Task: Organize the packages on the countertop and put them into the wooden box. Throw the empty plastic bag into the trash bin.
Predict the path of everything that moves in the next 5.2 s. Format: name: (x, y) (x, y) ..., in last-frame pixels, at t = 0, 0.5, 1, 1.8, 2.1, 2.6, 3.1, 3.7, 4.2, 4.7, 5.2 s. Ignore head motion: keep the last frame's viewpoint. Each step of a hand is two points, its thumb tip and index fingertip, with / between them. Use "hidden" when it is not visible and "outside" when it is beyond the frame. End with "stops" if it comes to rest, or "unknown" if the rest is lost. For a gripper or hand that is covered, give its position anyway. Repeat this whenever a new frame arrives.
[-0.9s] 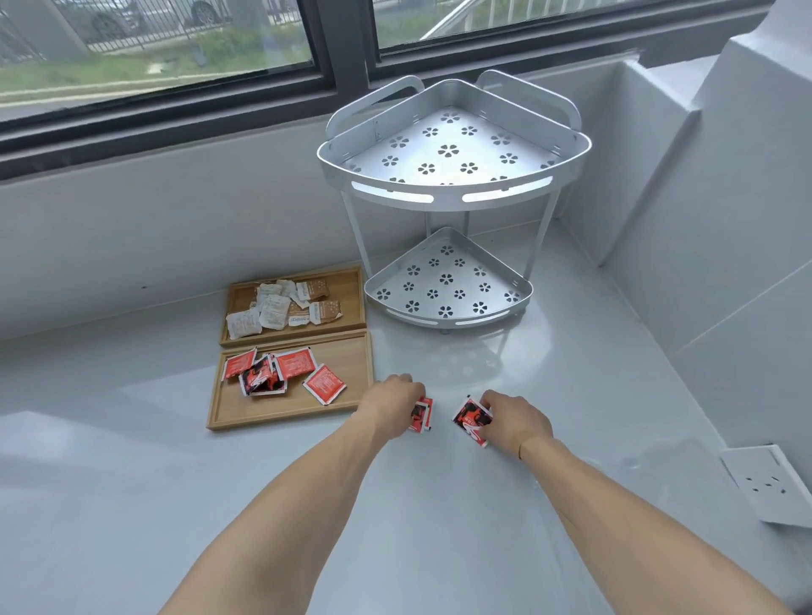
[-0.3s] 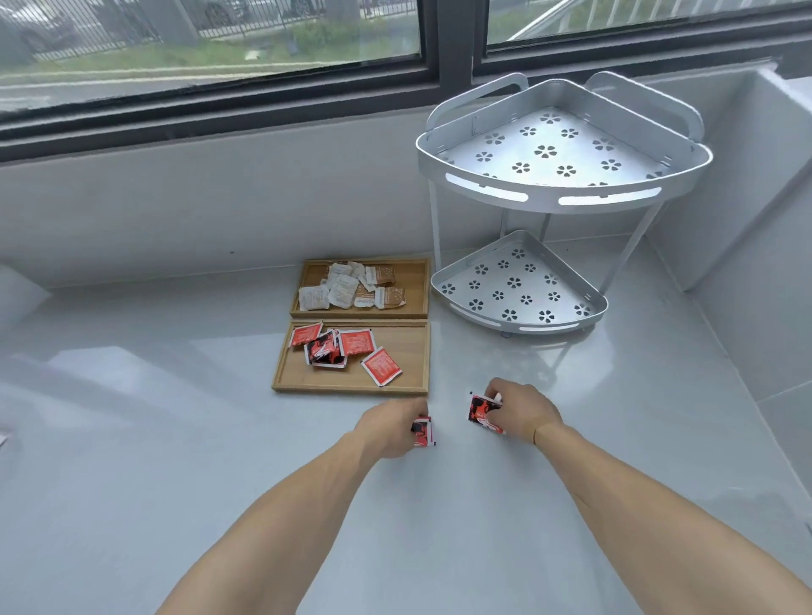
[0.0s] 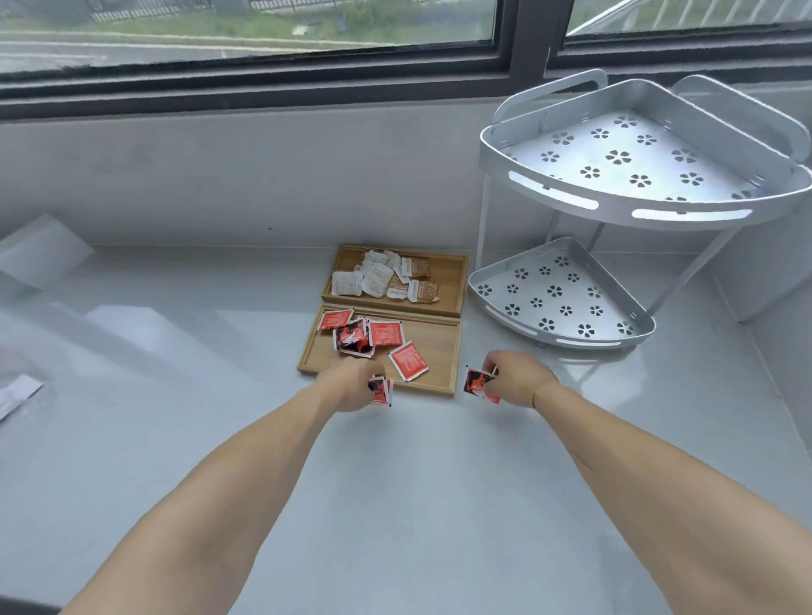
red and black tea packet: (382, 391) (376, 363) (374, 362) (369, 361) (369, 361) (369, 361) (369, 361) (369, 361) (369, 361) hidden hidden
red and black tea packet: (481, 384) (434, 367) (429, 368) (436, 370) (436, 370) (436, 370) (436, 370) (436, 370) (436, 370) hidden hidden
left hand: (366, 386)/(379, 379) (362, 358)/(372, 349) (363, 357)/(368, 341) (379, 421)/(378, 402) (435, 453)/(437, 432) (601, 561)/(602, 533) (672, 578)/(723, 549) (658, 569)/(658, 564) outside outside outside
right hand: (492, 382)/(485, 377) (447, 358)/(435, 357) (437, 359)/(433, 350) (493, 444)/(500, 426) (575, 545)/(583, 523) outside outside outside outside outside outside

